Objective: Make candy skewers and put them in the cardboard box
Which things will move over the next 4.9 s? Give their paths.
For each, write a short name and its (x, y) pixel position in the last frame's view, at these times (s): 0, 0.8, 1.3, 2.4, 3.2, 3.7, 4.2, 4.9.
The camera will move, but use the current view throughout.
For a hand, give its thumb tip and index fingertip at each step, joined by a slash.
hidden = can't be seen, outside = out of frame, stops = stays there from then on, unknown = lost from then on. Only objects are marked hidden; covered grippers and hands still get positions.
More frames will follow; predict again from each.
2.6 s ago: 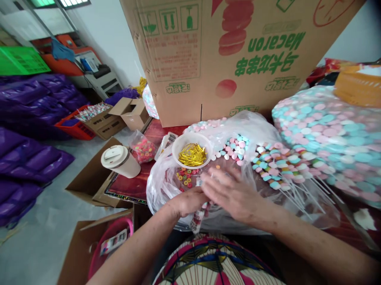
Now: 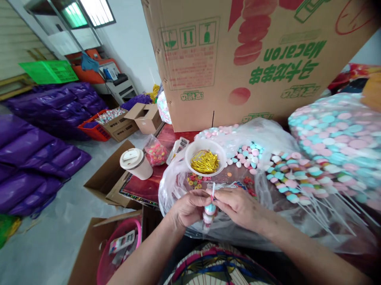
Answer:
wrapped candy skewer: (209, 213) (225, 217) (234, 189) (273, 167) hidden hidden hidden hidden
clear printed candy wrapper: hidden hidden hidden hidden (238, 191) (228, 190) (246, 190) (252, 194)
left hand: (215, 202)/(216, 201) (237, 193)/(234, 196) (203, 163)/(222, 167) unknown
right hand: (213, 201)/(212, 208) (234, 196)/(233, 204) (251, 196)/(249, 204) (259, 197)/(274, 218) unknown

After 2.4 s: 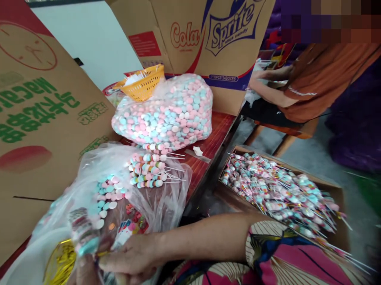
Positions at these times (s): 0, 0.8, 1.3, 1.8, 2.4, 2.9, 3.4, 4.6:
pastel candy skewer: hidden hidden hidden hidden hidden hidden (148, 160) (121, 242)
clear printed candy wrapper: hidden (127, 247) (118, 261) (115, 254) (113, 259) (109, 248) (81, 280) (106, 272)

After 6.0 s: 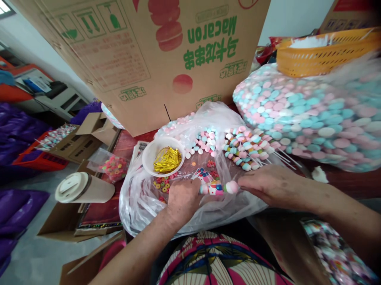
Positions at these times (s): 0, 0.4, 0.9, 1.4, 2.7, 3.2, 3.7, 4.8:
pastel candy skewer: (218, 188) (212, 188) (211, 196) (211, 197) (204, 206) (195, 209) (178, 228) (151, 200)
clear printed candy wrapper: (211, 189) (207, 189) (207, 199) (208, 199) (204, 206) (195, 209) (178, 228) (151, 200)
left hand: (209, 193)/(200, 191) (221, 200)/(212, 191) (219, 222)/(212, 211) (216, 211)/(214, 202) (206, 190)/(208, 204) (202, 198)/(206, 208) (194, 213)/(193, 223) (152, 182)/(156, 185)
right hand: (246, 185)/(246, 193) (239, 178)/(244, 187) (238, 179)/(245, 188) (238, 172)/(244, 181) (211, 184)/(211, 188) (196, 191)/(200, 199) (196, 203)/(194, 205) (156, 182)/(155, 187)

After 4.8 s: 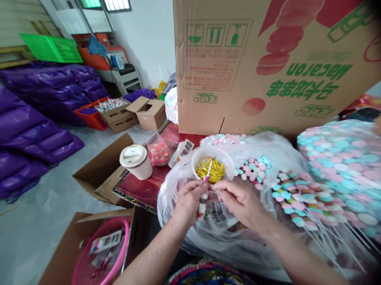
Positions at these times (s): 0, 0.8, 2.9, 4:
pastel candy skewer: (202, 201) (225, 219) hidden hidden
clear printed candy wrapper: (202, 201) (225, 219) hidden hidden
clear printed candy wrapper: hidden hidden (234, 205) (270, 220)
gold twist tie: (211, 186) (224, 200) hidden hidden
left hand: (210, 184)/(208, 188) (232, 205)/(228, 212) (230, 197)/(227, 199) (270, 223)/(263, 228)
right hand: (217, 187)/(212, 191) (231, 206)/(227, 206) (374, 283)/(359, 274) (280, 213)/(291, 232)

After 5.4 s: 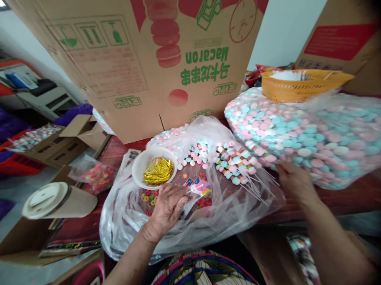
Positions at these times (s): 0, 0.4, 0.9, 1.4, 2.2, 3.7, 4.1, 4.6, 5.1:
pastel candy skewer: (260, 154) (232, 186) (230, 196) (213, 207) (188, 214) (168, 228) (132, 224) (130, 231) (131, 231)
clear printed candy wrapper: (197, 190) (197, 193) (201, 202) (208, 209) (188, 214) (168, 228) (132, 224) (130, 231) (131, 231)
left hand: (186, 198)/(193, 193) (183, 202)/(190, 199) (190, 205)/(187, 212) (212, 226)/(205, 212) unknown
right hand: (273, 166)/(268, 168) (265, 190)/(251, 184) (260, 212)/(252, 191) unknown

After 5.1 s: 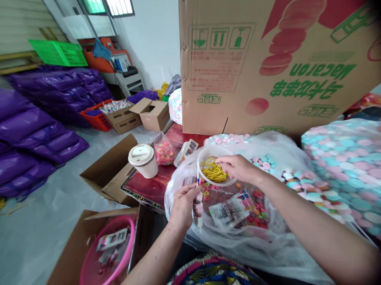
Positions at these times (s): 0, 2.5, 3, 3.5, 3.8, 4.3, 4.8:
pastel candy skewer: (198, 205) (306, 210) hidden hidden hidden hidden hidden
clear printed candy wrapper: (198, 205) (306, 210) hidden hidden hidden hidden hidden
clear printed candy wrapper: (231, 208) (231, 208) (231, 208) (242, 199) (238, 201) (241, 201) (264, 205)
left hand: (202, 186)/(200, 187) (307, 247)/(288, 240) (248, 196)/(236, 190) (237, 204)/(231, 193) (231, 197)/(232, 196) (238, 198)/(238, 194) (261, 210)/(256, 214)
right hand: (219, 167)/(212, 169) (294, 226)/(302, 226) unknown

